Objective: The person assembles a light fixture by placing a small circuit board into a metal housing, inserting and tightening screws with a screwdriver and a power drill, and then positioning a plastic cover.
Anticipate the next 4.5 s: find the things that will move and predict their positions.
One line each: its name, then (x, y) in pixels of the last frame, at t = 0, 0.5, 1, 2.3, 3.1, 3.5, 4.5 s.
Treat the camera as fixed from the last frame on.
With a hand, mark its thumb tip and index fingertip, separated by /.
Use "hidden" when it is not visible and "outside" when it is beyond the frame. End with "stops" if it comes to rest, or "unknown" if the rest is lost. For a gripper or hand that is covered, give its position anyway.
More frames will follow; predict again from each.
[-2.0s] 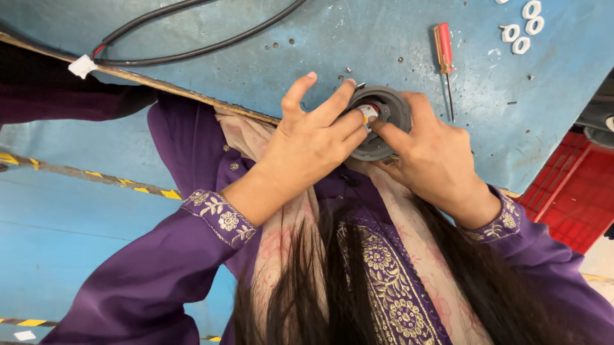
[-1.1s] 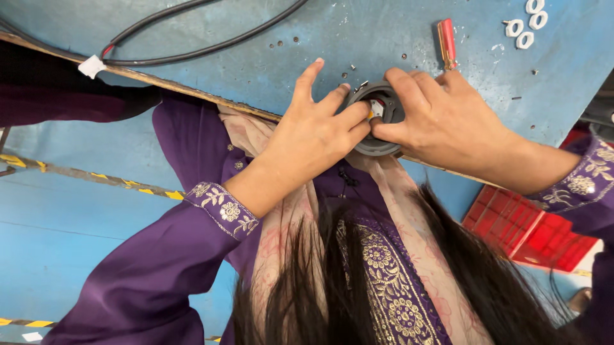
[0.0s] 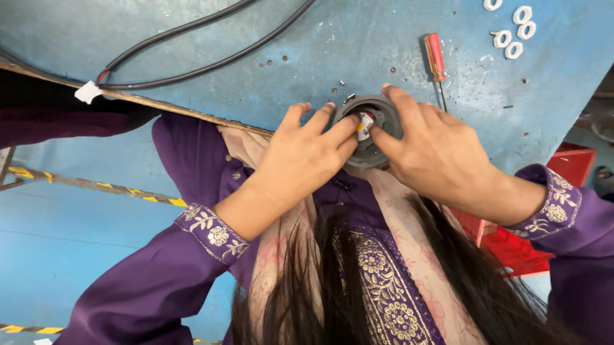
red-handled screwdriver: (436, 70) (436, 70) (441, 57) (398, 135) (389, 110) (397, 109) (440, 151)
left hand: (339, 150)/(349, 134) (344, 150)/(353, 133) (347, 147)/(357, 126) (343, 154)/(349, 136) (347, 154)/(354, 140) (349, 156)/(357, 139) (342, 163)/(354, 149)
right hand: (394, 149)/(376, 124) (394, 154)/(375, 125) (422, 71)/(450, 33) (394, 136)/(417, 128) (373, 104)/(382, 98) (389, 99)/(408, 92) (442, 156)/(477, 144)

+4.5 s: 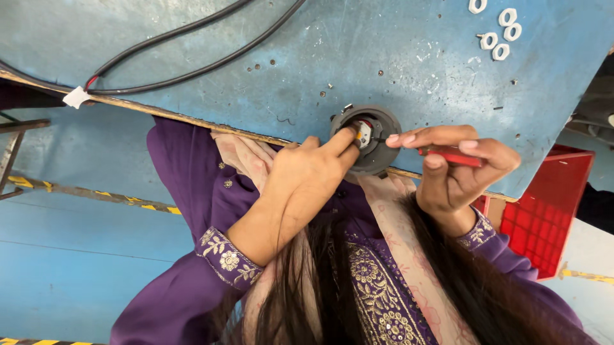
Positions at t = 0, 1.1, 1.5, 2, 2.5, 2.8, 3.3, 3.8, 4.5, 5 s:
red-handled screwdriver: (434, 151) (424, 151) (426, 150) (421, 150) (413, 126) (405, 121) (403, 120) (411, 131) (411, 136) (402, 132)
right hand: (435, 156)/(469, 143) (417, 160)/(448, 142) (416, 157)/(443, 139) (409, 152)/(438, 140) (392, 122)/(412, 114) (380, 113)/(398, 104) (381, 117)/(398, 105) (403, 144)/(429, 127) (397, 133)/(434, 130) (388, 127)/(421, 121)

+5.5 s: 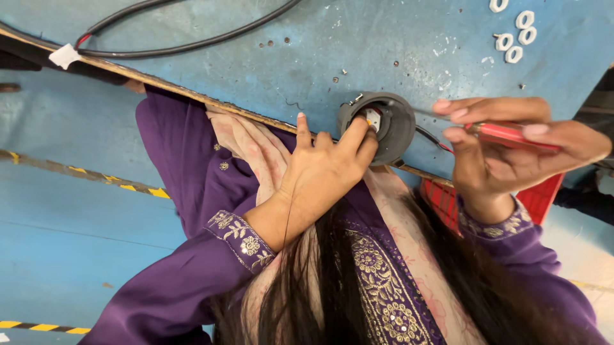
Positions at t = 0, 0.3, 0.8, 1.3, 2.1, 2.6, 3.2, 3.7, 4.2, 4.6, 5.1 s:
red-handled screwdriver: (485, 129) (467, 106) (480, 122) (501, 141) (408, 129) (417, 159) (444, 145) (421, 132) (478, 143) (409, 57) (386, 43)
right hand: (447, 123)/(511, 123) (451, 97)/(512, 112) (454, 111)/(520, 112) (473, 128)/(552, 137) (394, 138)/(406, 121) (399, 143)/(431, 162) (421, 141)/(471, 143) (401, 133)/(437, 131) (448, 128)/(504, 132) (436, 90)/(459, 79) (388, 156)/(385, 123)

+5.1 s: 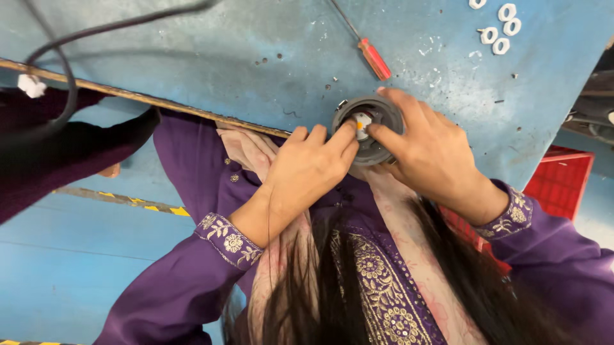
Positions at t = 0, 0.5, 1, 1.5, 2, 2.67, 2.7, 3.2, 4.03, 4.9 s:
small metal screw: hidden hidden hidden hidden hidden hidden hidden hidden (542, 71) (607, 76)
left hand: (337, 155)/(344, 140) (337, 162)/(342, 145) (339, 157)/(342, 147) (338, 160)/(349, 133) (345, 160)/(356, 137) (346, 156)/(356, 133) (346, 157)/(355, 134) (347, 155)/(357, 139) (344, 149)/(355, 132) (343, 147)/(356, 129)
right hand: (379, 157)/(370, 124) (376, 161)/(368, 127) (375, 164)/(370, 131) (382, 161)/(369, 130) (393, 155)/(378, 122) (391, 153)/(373, 120) (389, 160)/(373, 122) (402, 2)/outside (532, 79)/(537, 70) (607, 69)/outside

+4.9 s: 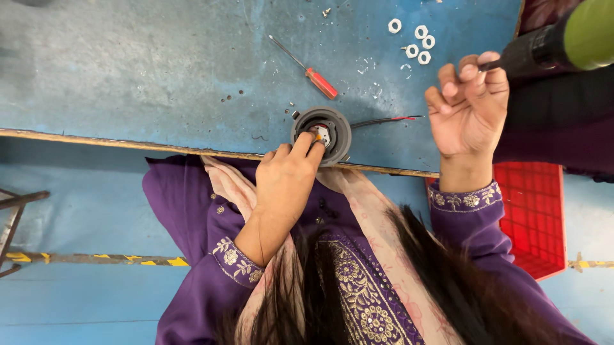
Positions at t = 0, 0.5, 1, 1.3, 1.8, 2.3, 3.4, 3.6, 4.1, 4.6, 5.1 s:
small white LED circuit board: (320, 135) (320, 135) (321, 134) (322, 135) (322, 134) (321, 132) (323, 131) (323, 129) (320, 130) (309, 140) (311, 137)
green electric power screwdriver: (576, 40) (534, 67) (527, 58) (552, 33) (470, 97) (427, 112) (396, 91) (394, 98) (450, 88) (480, 97) hidden
small metal screw: (479, 69) (412, 104) (429, 89) (461, 68) (364, 114) hidden hidden hidden hidden hidden hidden
left hand: (309, 160)/(317, 143) (309, 159)/(315, 148) (310, 160)/(315, 149) (311, 161)/(315, 153) (312, 161)/(317, 152) (312, 157)/(318, 149) (315, 157)/(319, 143) (315, 156)/(319, 142) (311, 158)/(316, 144) (302, 162)/(323, 102) (311, 174)/(293, 116)
right hand: (481, 65)/(488, 58) (425, 105)/(429, 95) (512, 98)/(462, 19) outside outside/(573, 37) (489, 176)/(410, 76) (396, 134)/(376, 58) (399, 138)/(375, 61) (563, 139)/(476, 56) (582, 136)/(502, 80) unknown

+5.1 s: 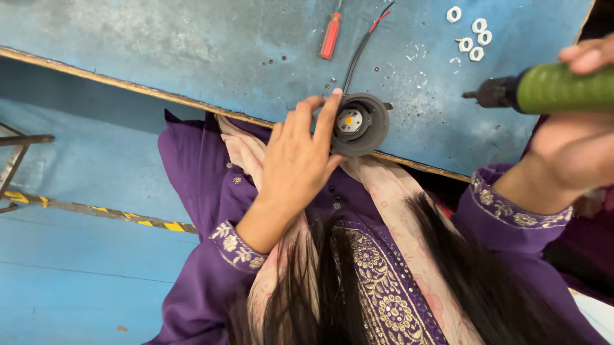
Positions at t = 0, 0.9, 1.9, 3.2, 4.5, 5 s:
red-handled screwdriver: (335, 21) (335, 21) (335, 21) hidden (392, 100) (378, 99)
left hand: (341, 159)/(337, 95) (338, 141)/(341, 132) (339, 155)/(355, 88) (342, 154)/(341, 93) stops

